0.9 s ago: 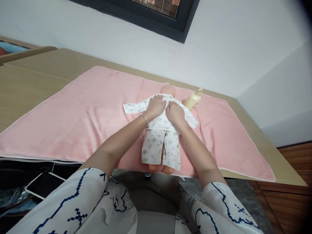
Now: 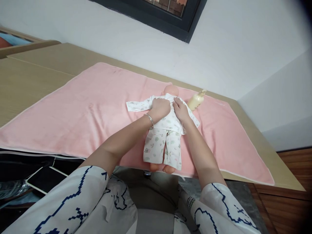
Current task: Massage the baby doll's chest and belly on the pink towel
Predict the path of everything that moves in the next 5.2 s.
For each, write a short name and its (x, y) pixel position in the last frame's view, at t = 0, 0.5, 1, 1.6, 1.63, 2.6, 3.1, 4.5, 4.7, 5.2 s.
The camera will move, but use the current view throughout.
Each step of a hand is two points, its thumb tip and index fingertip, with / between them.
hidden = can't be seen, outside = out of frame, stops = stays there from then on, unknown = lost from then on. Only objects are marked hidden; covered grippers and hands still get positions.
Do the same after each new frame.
left hand: (168, 105)/(165, 107) (168, 100)/(165, 99) (168, 101)/(165, 99) (168, 105)/(168, 103) (167, 106)/(168, 104) (169, 107)/(169, 109) (167, 102)/(165, 102) (167, 104)/(166, 105) (168, 104)/(166, 106) (170, 103)/(171, 105)
right hand: (174, 102)/(171, 100) (172, 103)/(170, 104) (172, 102)/(172, 98) (174, 103)/(172, 108) (174, 102)/(172, 107) (172, 103)/(173, 100) (170, 105)/(171, 104) (171, 103)/(174, 101) stops

